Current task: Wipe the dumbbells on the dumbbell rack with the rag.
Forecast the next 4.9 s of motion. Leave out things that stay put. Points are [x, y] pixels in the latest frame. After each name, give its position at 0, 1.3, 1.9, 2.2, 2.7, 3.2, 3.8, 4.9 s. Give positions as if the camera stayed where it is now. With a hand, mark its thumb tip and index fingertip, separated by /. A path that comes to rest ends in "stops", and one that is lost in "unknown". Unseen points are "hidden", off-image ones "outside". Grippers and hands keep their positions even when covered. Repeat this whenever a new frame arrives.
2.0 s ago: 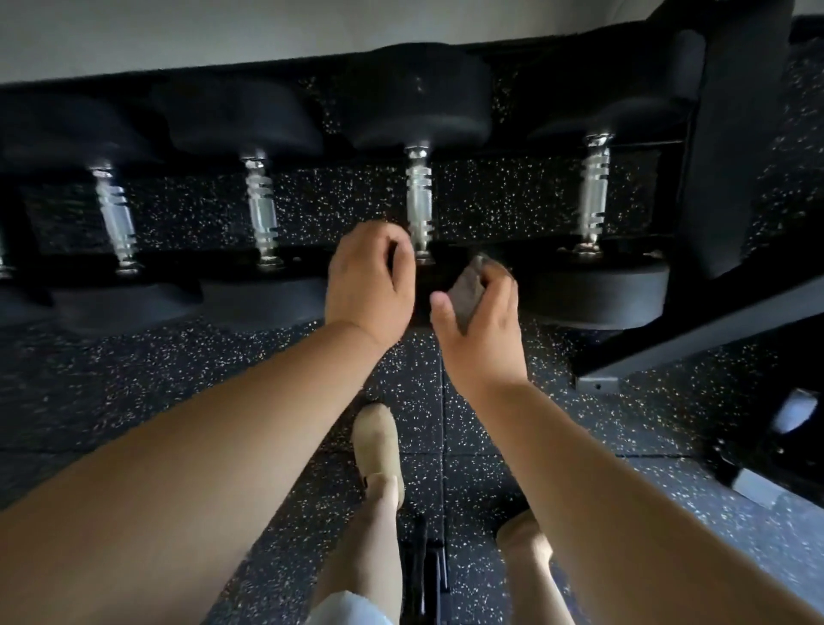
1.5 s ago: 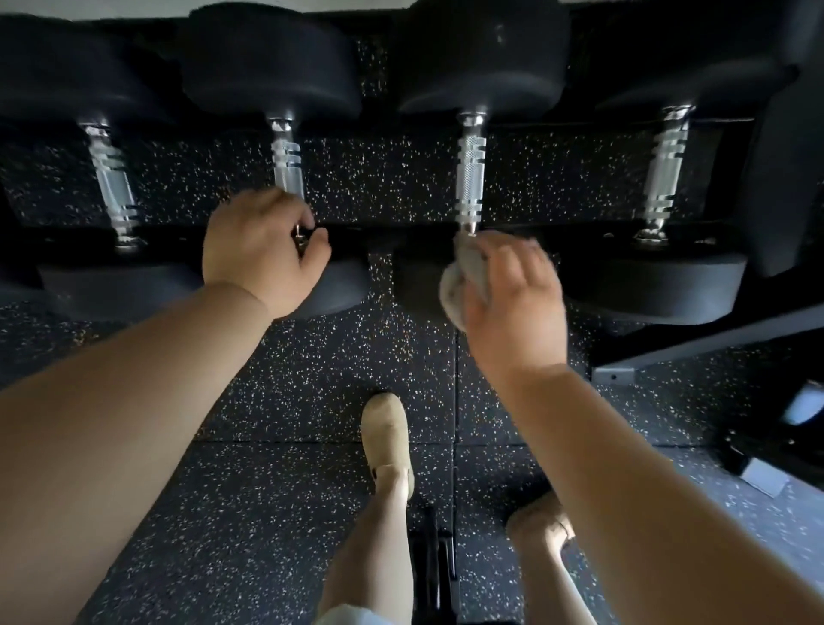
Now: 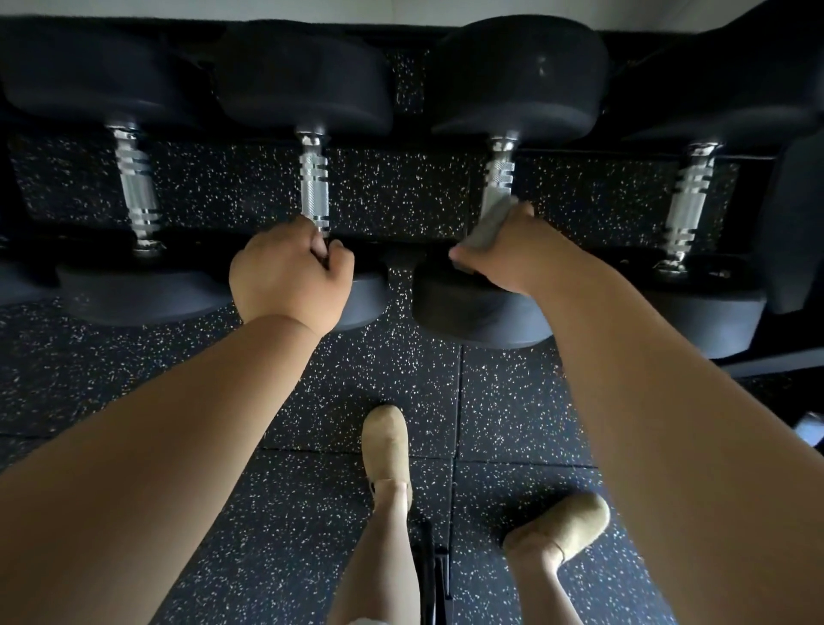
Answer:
grey cleaning rag: [489, 225] [529, 62] [515, 53] [341, 67] [340, 67] [307, 97] [325, 222] [290, 303]
left hand: [330, 241]/[319, 266] [292, 214]/[304, 243] [299, 222]/[303, 252] [297, 220]/[304, 251] [298, 230]/[305, 255] [294, 220]/[306, 240] [153, 233]/[139, 237] [157, 243]/[144, 248]
right hand: [451, 254]/[509, 218] [558, 5]/outside [507, 46]/outside [332, 29]/outside [321, 2]/outside [286, 99]/[314, 11] [317, 232]/[332, 241] [297, 316]/[297, 271]

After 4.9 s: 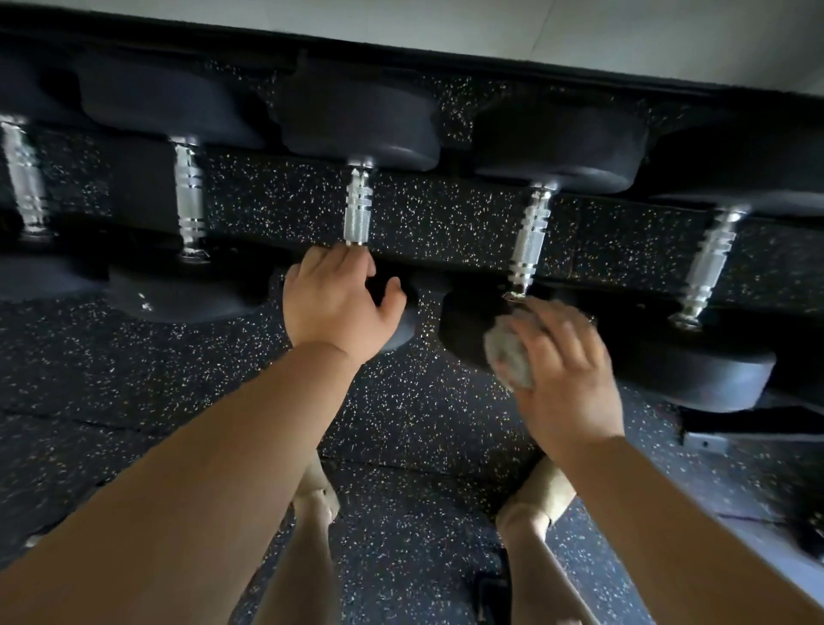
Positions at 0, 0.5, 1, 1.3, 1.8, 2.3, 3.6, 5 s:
grey cleaning rag: [510, 349] [439, 351] [271, 313] [351, 328] [308, 335] [323, 313] [351, 204] [323, 101]
left hand: [387, 280]/[364, 280] [372, 282]/[367, 274] [255, 287]/[232, 264] [241, 276]/[219, 258] [211, 245]/[201, 253] [216, 252]/[204, 258] [218, 254]/[200, 262] [217, 256]/[196, 261]
right hand: [516, 362]/[522, 319] [451, 364]/[458, 329] [266, 325]/[284, 303] [355, 333]/[378, 300] [325, 341]/[321, 304] [323, 309]/[346, 288] [321, 196]/[389, 189] [321, 124]/[338, 75]

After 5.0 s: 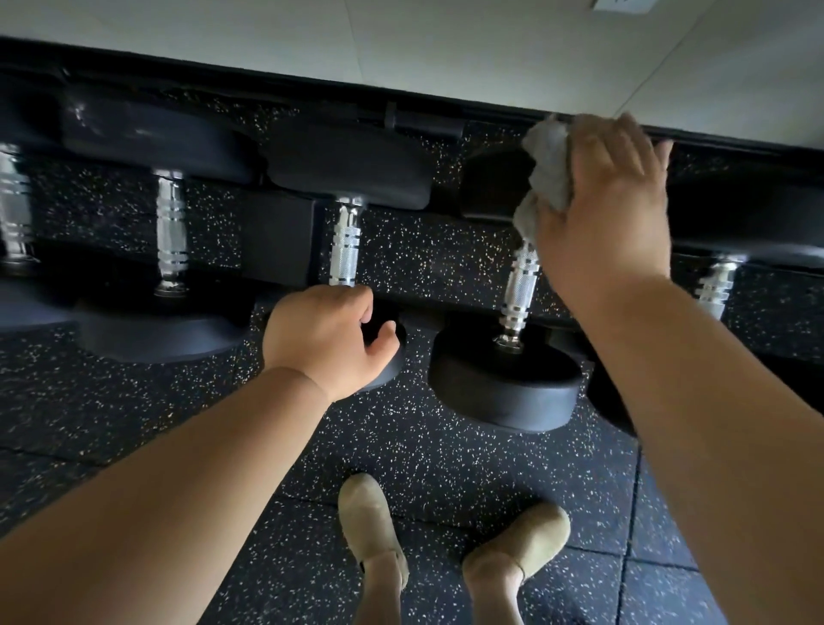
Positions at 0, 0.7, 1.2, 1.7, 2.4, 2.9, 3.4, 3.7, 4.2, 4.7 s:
grey cleaning rag: [545, 174] [308, 123] [285, 124] [275, 119] [298, 129] [354, 253] [352, 276] [341, 246] [325, 252] [331, 289]
left hand: [389, 322]/[361, 327] [388, 326]/[352, 334] [207, 280]/[198, 282] [180, 281]/[172, 288] [177, 283]/[161, 297] stops
right hand: [544, 198]/[562, 149] [292, 136]/[317, 90] [259, 149]/[286, 113] [261, 138]/[285, 120] [290, 133]/[319, 93] [326, 253]/[361, 258] [324, 253]/[359, 301] [336, 203]/[369, 223] [332, 209]/[344, 253] [342, 259]/[357, 279]

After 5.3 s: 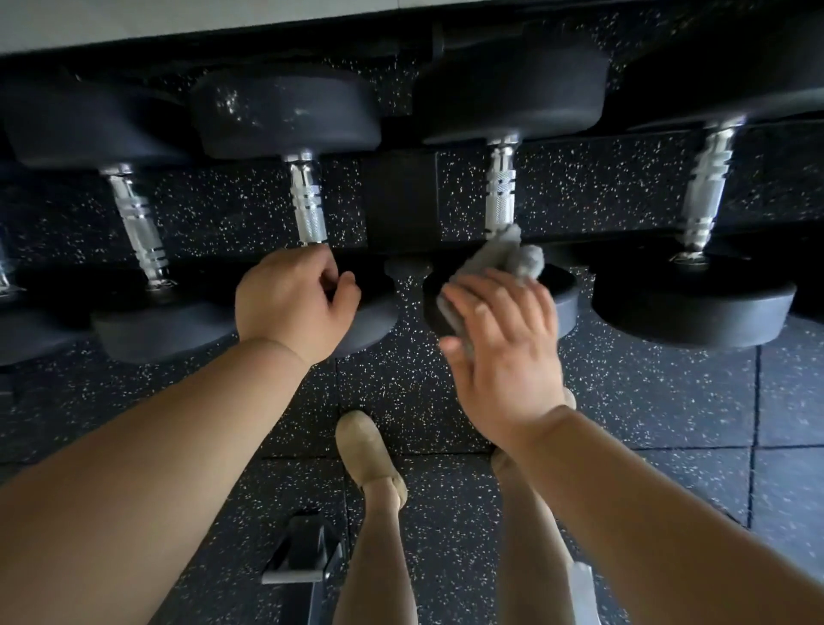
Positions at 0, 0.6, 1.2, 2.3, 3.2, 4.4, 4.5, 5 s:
grey cleaning rag: [492, 268] [524, 285] [512, 285] [433, 304] [513, 307] [388, 298] [377, 302] [299, 316]
left hand: [347, 273]/[331, 285] [346, 272]/[330, 286] [345, 274]/[329, 289] [342, 274]/[327, 290] [342, 274]/[327, 290] [328, 281]/[323, 289] [325, 280]/[325, 284] [155, 281]/[167, 272]
right hand: [444, 326]/[453, 294] [512, 291]/[512, 269] [504, 274]/[498, 272] [419, 332]/[441, 266] [504, 330]/[522, 282] [385, 273]/[384, 276] [387, 272]/[377, 277] [286, 286]/[318, 283]

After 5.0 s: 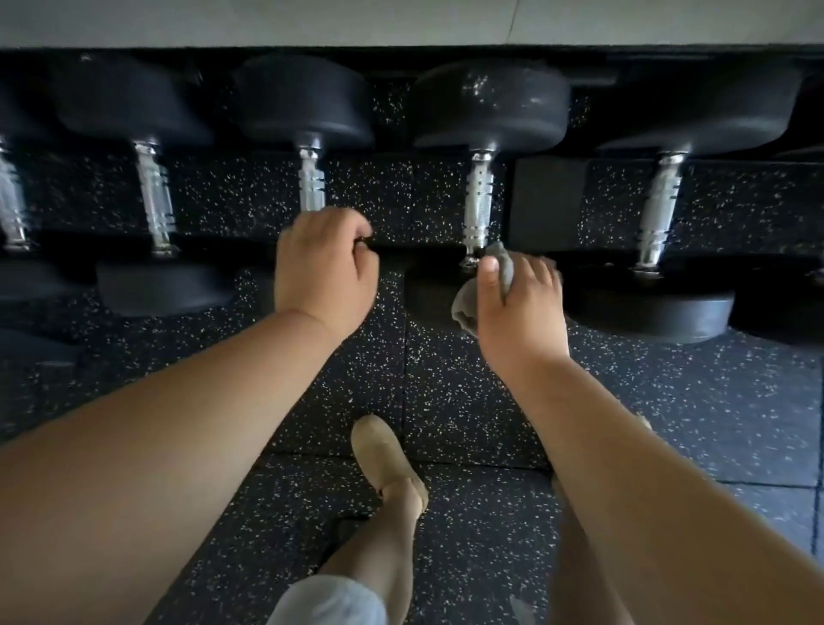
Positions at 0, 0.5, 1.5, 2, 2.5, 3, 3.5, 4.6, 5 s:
grey cleaning rag: [480, 289] [489, 286] [477, 299] [473, 308] [455, 313] [490, 307] [482, 308] [456, 201] [461, 175]
left hand: [356, 242]/[361, 237] [326, 261]/[318, 260] [321, 259]/[316, 260] [321, 260]/[318, 265] [325, 259]/[324, 266] [341, 241]/[327, 261] stops
right hand: [493, 255]/[490, 263] [486, 267]/[499, 263] [473, 303]/[514, 273] [466, 302]/[495, 268] [446, 316]/[478, 271] [484, 300]/[509, 268] [477, 304]/[508, 266] [456, 206]/[478, 176] [466, 195]/[469, 141]

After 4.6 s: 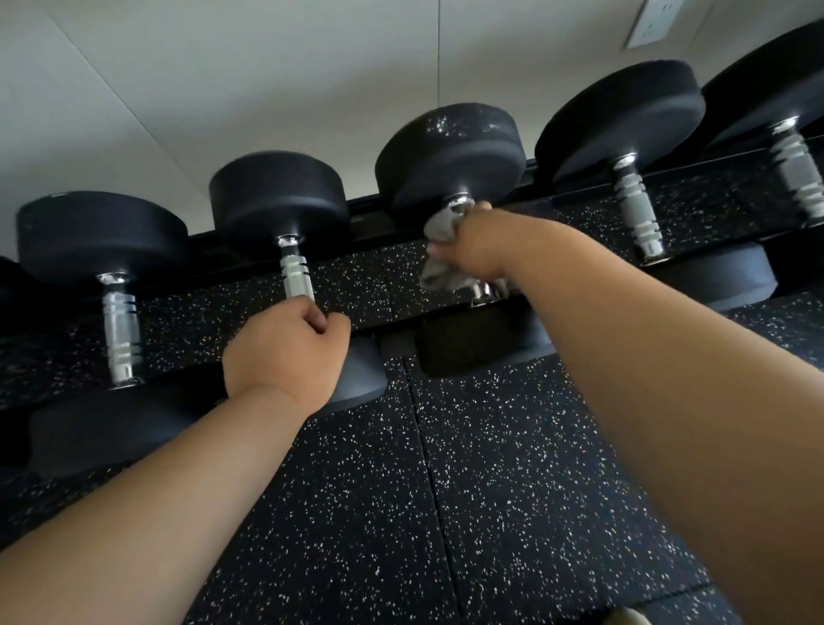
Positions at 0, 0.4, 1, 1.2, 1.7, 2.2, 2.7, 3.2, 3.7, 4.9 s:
grey cleaning rag: [445, 249] [443, 224] [450, 244] [466, 272] [406, 117] [500, 98] [506, 108] [420, 130] [381, 219] [404, 155]
right hand: [448, 248]/[459, 223] [454, 237]/[442, 196] [429, 242]/[447, 251] [445, 274]/[472, 273] [428, 137]/[433, 62] [484, 120]/[495, 141] [514, 103]/[508, 119] [437, 83]/[453, 89] [394, 216]/[379, 184] [400, 170]/[400, 142]

